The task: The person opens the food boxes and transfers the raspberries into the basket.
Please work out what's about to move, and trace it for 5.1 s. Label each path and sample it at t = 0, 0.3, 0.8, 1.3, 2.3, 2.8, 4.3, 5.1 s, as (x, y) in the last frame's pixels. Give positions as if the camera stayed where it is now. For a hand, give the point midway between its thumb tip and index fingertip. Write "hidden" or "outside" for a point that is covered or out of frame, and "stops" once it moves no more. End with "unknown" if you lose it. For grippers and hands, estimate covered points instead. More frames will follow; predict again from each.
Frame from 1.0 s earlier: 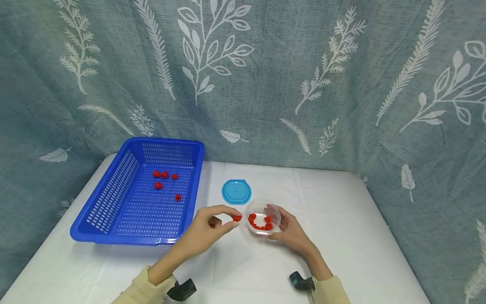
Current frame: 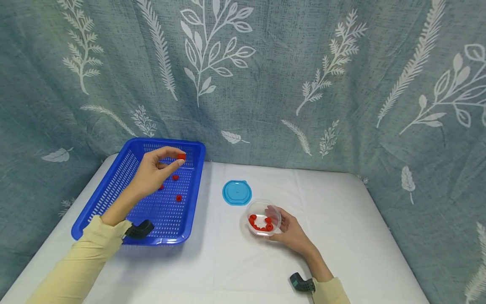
red raspberry: (181, 156) (179, 157) (178, 168) (177, 182) (178, 186) stops
left hand: (191, 158) (191, 158) (189, 169) (188, 183) (187, 151) (218, 163) (269, 224) (266, 224)

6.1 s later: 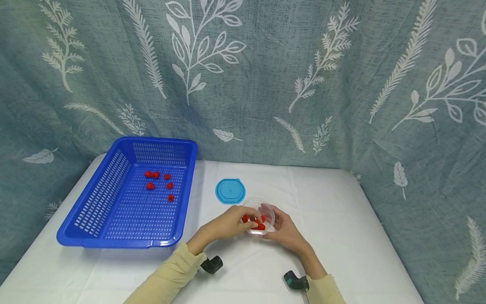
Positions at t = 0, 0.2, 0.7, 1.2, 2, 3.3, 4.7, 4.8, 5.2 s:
red raspberry: (257, 221) (256, 220) (247, 220) (213, 207) (158, 157) (145, 180) (145, 184) stops
left hand: (264, 221) (262, 219) (254, 218) (223, 208) (169, 157) (155, 182) (208, 180) (222, 189) (261, 216)

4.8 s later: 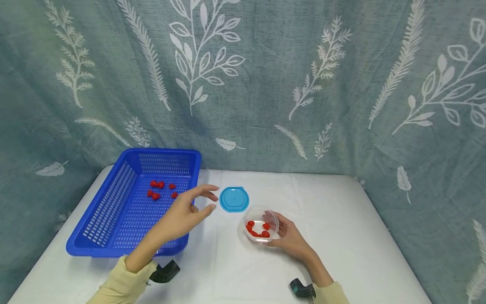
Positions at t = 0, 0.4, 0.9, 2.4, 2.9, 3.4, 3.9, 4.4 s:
red raspberry: (265, 234) (265, 234) (265, 234) (266, 234) (264, 231) (261, 228) (252, 227) (236, 227)
left hand: (225, 197) (264, 224) (269, 227) (269, 230) (270, 226) (267, 223) (258, 223) (246, 225)

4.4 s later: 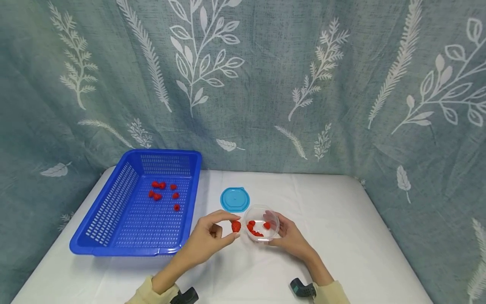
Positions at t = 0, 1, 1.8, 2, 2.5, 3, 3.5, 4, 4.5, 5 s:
red raspberry: (236, 226) (169, 179) (155, 176) (165, 183) (169, 197) stops
left hand: (246, 225) (179, 180) (168, 176) (176, 183) (179, 197) (179, 195) (194, 176) (242, 224) (265, 221) (265, 227)

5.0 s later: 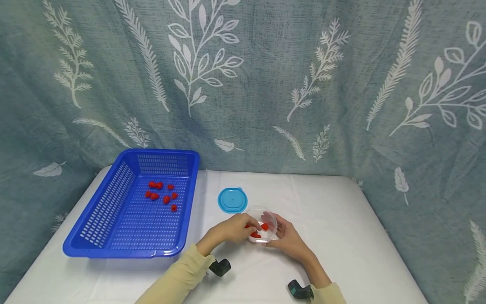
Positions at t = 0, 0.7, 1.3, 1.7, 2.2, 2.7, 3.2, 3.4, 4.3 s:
red raspberry: (254, 235) (254, 235) (254, 235) (254, 235) (256, 235) (258, 234) (259, 229) (257, 225) (232, 229)
left hand: (263, 228) (263, 232) (263, 234) (262, 234) (264, 235) (262, 234) (266, 229) (266, 226) (241, 227)

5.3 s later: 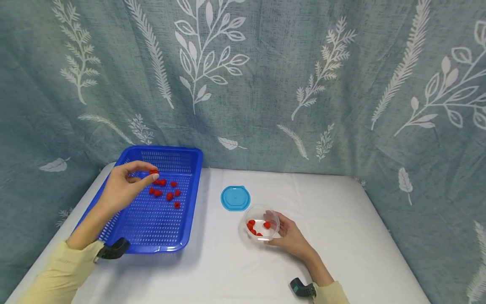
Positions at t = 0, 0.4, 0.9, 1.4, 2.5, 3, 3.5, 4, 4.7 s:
red raspberry: (153, 172) (148, 168) (148, 179) (150, 182) (146, 186) stops
left hand: (166, 172) (162, 168) (160, 179) (162, 184) (230, 190) (263, 217) (263, 216) (262, 226) (261, 226)

